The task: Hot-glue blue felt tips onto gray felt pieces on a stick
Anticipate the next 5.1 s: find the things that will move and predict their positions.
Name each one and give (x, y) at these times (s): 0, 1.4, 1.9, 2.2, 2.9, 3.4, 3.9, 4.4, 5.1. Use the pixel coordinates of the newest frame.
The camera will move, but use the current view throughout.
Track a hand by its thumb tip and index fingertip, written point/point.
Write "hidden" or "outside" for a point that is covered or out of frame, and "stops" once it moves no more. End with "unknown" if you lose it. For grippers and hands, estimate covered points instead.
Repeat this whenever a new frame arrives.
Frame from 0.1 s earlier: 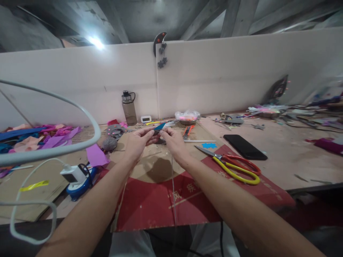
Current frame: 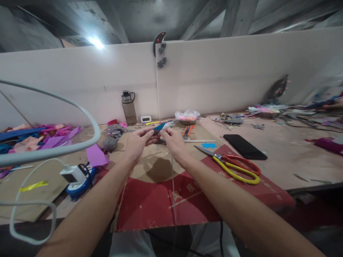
gray felt crescent with blue tip: (158, 131) (157, 137) (157, 135) (157, 135) (157, 135) (157, 138) (159, 142) (160, 142) (159, 139)
left hand: (155, 132)/(156, 127) (151, 132)/(152, 132) (153, 132)/(154, 131) (153, 131)/(154, 130) (152, 132)/(152, 130) (151, 133)/(152, 131) (158, 136)/(157, 135) (160, 139)/(163, 135) (161, 136)/(158, 136)

